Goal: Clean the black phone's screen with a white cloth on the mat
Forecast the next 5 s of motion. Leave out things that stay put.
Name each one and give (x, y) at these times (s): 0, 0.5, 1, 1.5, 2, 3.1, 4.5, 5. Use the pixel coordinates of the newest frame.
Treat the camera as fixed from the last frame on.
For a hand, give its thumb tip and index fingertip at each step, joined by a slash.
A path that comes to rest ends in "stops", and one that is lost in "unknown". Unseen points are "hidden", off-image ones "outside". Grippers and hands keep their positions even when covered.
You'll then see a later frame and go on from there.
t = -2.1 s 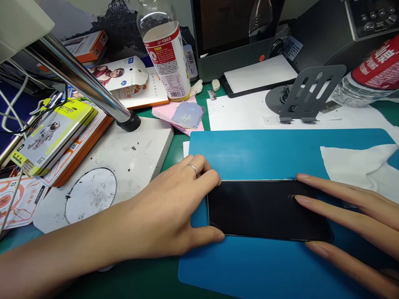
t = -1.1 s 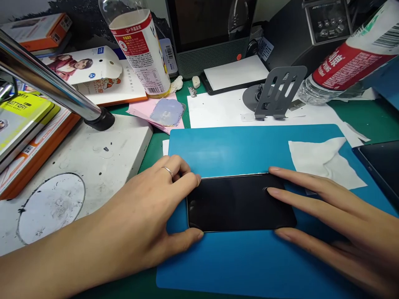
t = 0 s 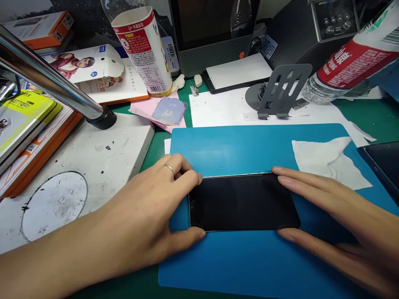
right hand: (285, 225)/(275, 179) (286, 227)/(276, 179) (284, 225)/(276, 178) (286, 228)/(279, 176) (286, 225)/(278, 171) (286, 223)/(283, 167) (289, 222)/(279, 169) (285, 228)/(283, 168)

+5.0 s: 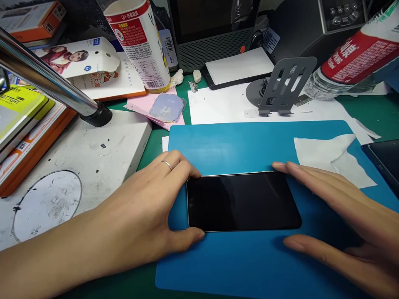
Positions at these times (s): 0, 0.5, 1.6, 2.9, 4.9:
left hand: (198, 221)/(196, 185) (200, 224)/(204, 184) (204, 223)/(210, 177) (200, 219)/(207, 175) (207, 221)/(209, 176)
right hand: (286, 228)/(286, 166) (290, 224)/(294, 172) (276, 282)/(255, 210) unknown

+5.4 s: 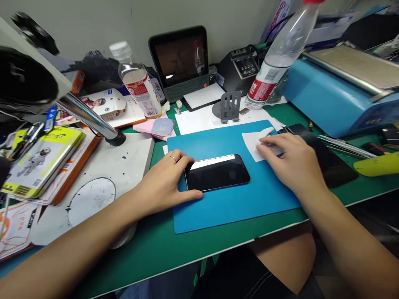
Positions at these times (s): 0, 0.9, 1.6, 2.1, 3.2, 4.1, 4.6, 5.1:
black phone with silver edges: (217, 173) (221, 182) (217, 181) (218, 180) (215, 177) (225, 184) (217, 185) (217, 184)
white cleaning cloth: (257, 144) (202, 170) (249, 170) (242, 175) (244, 176) (204, 166) (232, 185) (245, 194)
left hand: (203, 191)/(193, 167) (202, 199)/(193, 165) (201, 194)/(193, 166) (202, 195)/(193, 167) (200, 193)/(192, 165) (179, 162)/(189, 149) (190, 167)/(196, 164) (196, 167)/(197, 168)
right hand: (260, 145)/(258, 144) (183, 225)/(189, 173) (226, 214)/(236, 169) (213, 223)/(228, 170) (210, 209)/(232, 164) (170, 218)/(191, 159) (210, 237)/(220, 178) (229, 248)/(233, 184)

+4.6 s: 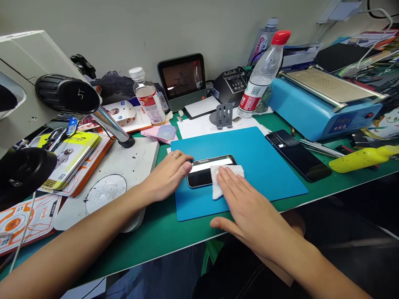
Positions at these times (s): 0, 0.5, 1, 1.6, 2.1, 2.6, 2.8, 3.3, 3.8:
white cleaning cloth: (224, 178) (235, 184) (233, 184) (232, 175) (240, 173) (225, 164) (234, 168) (202, 166) (218, 177)
left hand: (191, 161)/(195, 163) (195, 161)/(196, 166) (195, 162)/(196, 166) (195, 162)/(196, 165) (196, 164)/(195, 165) (197, 166)/(195, 167) (192, 162)/(195, 168) (172, 152)/(186, 141) (179, 152)/(190, 148)
right hand: (207, 221)/(215, 174) (223, 228)/(226, 178) (220, 229)/(223, 175) (216, 211)/(222, 167) (224, 211)/(228, 169) (209, 202)/(214, 159) (214, 203)/(224, 162) (167, 208)/(190, 161) (199, 217)/(205, 173)

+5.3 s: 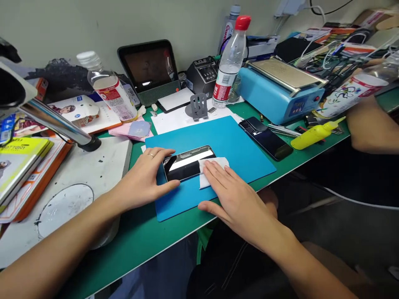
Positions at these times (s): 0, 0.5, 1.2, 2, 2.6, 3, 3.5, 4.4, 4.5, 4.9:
black phone with silver edges: (190, 164) (188, 161) (190, 159) (187, 159) (184, 163) (186, 163) (184, 164) (158, 154) (151, 153) (148, 161)
white cleaning cloth: (212, 170) (212, 160) (209, 155) (175, 159) (206, 160) (227, 145) (231, 151) (231, 151) (231, 151) hidden
left hand: (180, 181)/(175, 154) (177, 178)/(175, 162) (178, 177)/(173, 168) (156, 156)/(162, 137) (183, 179)/(178, 154) (176, 182)/(175, 150) (176, 179)/(176, 152) (178, 175)/(164, 126) stops
right hand: (198, 203)/(203, 166) (193, 183)/(202, 154) (198, 165)/(207, 156) (161, 188)/(165, 158) (207, 174)/(199, 164) (236, 150)/(228, 142) (199, 178)/(190, 150) (179, 164)/(170, 128) (174, 165)/(166, 125) (166, 167)/(151, 138)

